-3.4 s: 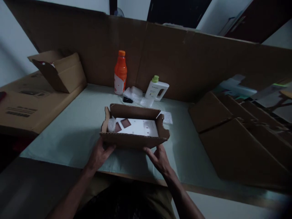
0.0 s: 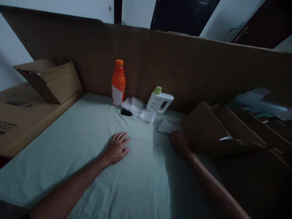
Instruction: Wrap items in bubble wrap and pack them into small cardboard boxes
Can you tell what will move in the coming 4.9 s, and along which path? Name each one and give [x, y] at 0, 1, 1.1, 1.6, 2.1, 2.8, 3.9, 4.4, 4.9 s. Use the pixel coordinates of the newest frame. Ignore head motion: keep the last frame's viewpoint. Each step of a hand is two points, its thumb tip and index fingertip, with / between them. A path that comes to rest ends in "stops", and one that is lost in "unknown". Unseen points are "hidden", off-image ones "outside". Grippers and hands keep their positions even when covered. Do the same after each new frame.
small cardboard box with snack packets: [52, 81] [52, 81] [52, 81] [52, 81] [52, 81] [52, 81] [57, 78] [79, 109] [100, 144]
long piece of bubble wrap: [167, 127] [149, 118] [149, 118] [141, 105] [145, 117] [150, 116] [156, 115] stops
left hand: [128, 148]/[130, 140] [128, 148]/[130, 139] [128, 148]/[130, 139] [128, 147]/[130, 141] [128, 147]/[130, 139] [128, 147]/[130, 140] [46, 74]/[40, 70] [36, 104]/[38, 108] [27, 168]/[26, 139]
right hand: [172, 134]/[169, 136] [155, 123]/[153, 124] [153, 120]/[154, 119] [152, 103]/[152, 105] [150, 115]/[152, 116] [153, 120]/[155, 116] [129, 129]/[128, 126] [128, 129]/[127, 125] [127, 149]/[125, 144]

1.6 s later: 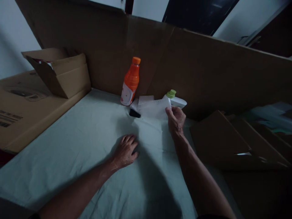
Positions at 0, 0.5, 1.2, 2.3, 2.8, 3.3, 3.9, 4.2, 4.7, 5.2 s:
small cardboard box with snack packets: [60, 72] [60, 72] [60, 72] [63, 69] [82, 108] [105, 149] [143, 142] [133, 140] [127, 137] [134, 139]
long piece of bubble wrap: [154, 108] [154, 121] [159, 120] [165, 120] [165, 120] [165, 120] [165, 120] [165, 120] [176, 115] [204, 182]
left hand: [137, 152]/[138, 144] [137, 152]/[140, 143] [138, 151]/[139, 144] [56, 65]/[51, 60] [48, 100]/[49, 104] [38, 174]/[36, 139] [123, 158]/[119, 142] [119, 156]/[114, 147] [119, 156]/[115, 152] [120, 158]/[114, 147]
right hand: [167, 108]/[166, 109] [161, 120]/[163, 120] [163, 125]/[165, 120] [138, 132]/[136, 128] [137, 132]/[136, 128] [140, 156]/[136, 149] [174, 160]/[158, 150] [178, 143]/[170, 146] [183, 118]/[183, 120] [233, 203]/[223, 197]

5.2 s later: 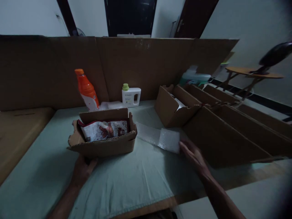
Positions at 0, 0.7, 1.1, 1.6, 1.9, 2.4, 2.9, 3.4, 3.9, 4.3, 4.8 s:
small cardboard box with snack packets: [105, 136] [115, 139] [106, 132] [104, 128] [107, 125] [112, 120] stops
long piece of bubble wrap: [160, 137] [160, 137] [160, 137] [160, 137] [160, 137] [160, 137] [150, 136] [157, 158] outside outside [134, 207]
right hand: [180, 143]/[179, 143] [135, 151]/[136, 145] [129, 147]/[129, 137] [125, 142]/[126, 128] [127, 139]/[128, 125] [129, 131]/[130, 118] [168, 146]/[157, 143] [167, 151]/[165, 152] outside [141, 154]/[140, 149] [140, 135]/[140, 132]

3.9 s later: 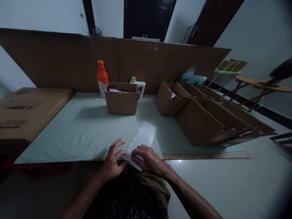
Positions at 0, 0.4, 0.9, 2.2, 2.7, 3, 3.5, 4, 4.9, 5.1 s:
long piece of bubble wrap: [141, 142] [140, 143] [134, 144] [119, 133] [117, 132] [116, 131] [117, 134] [118, 138] [139, 137] [138, 138]
left hand: [127, 159]/[128, 156] [124, 154]/[125, 154] [120, 158]/[122, 156] [114, 145]/[114, 137] [112, 147]/[114, 139] [114, 146]/[113, 138] [113, 142]/[113, 136] [113, 141]/[112, 136] [118, 107]/[118, 97] [117, 95]/[119, 91]
right hand: [132, 157]/[132, 159] [140, 123]/[139, 121] [141, 117]/[141, 115] [127, 155]/[123, 147] [128, 147]/[125, 138] [124, 148]/[120, 144] [123, 148]/[120, 140] [123, 147]/[121, 141] [140, 137]/[140, 140] [140, 138]/[140, 140]

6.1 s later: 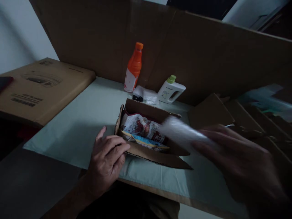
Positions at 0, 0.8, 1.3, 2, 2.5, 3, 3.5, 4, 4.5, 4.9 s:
small cardboard box with snack packets: [148, 135] [150, 135] [148, 133] [222, 168] outside outside outside outside outside [266, 171]
long piece of bubble wrap: [185, 134] [139, 132] outside outside outside outside outside outside outside hidden
left hand: [122, 149]/[130, 147] [123, 149]/[130, 143] [120, 144]/[115, 131] [173, 155]/[170, 143] [221, 179]/[209, 161] [228, 189]/[211, 167] [226, 190]/[212, 168] [223, 191]/[212, 172] [223, 198]/[214, 174] [209, 210]/[210, 193]
right hand: [196, 143]/[190, 135] [145, 134]/[141, 127] [170, 160]/[172, 147] [207, 195]/[211, 186] outside/[242, 217] [212, 209]/[238, 207] [211, 206]/[234, 203] [213, 210]/[226, 202] [212, 212]/[224, 203] [208, 207]/[205, 200]

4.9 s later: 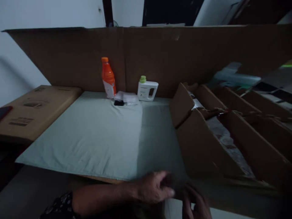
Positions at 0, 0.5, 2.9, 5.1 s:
long piece of bubble wrap: hidden hidden [166, 109] [118, 90]
left hand: [173, 190]/[179, 175] [130, 167]/[133, 152] [126, 118]/[129, 118] [126, 120]/[130, 121]
right hand: [184, 192]/[184, 186] [145, 156]/[145, 151] [164, 105]/[166, 102] [121, 88]/[120, 87]

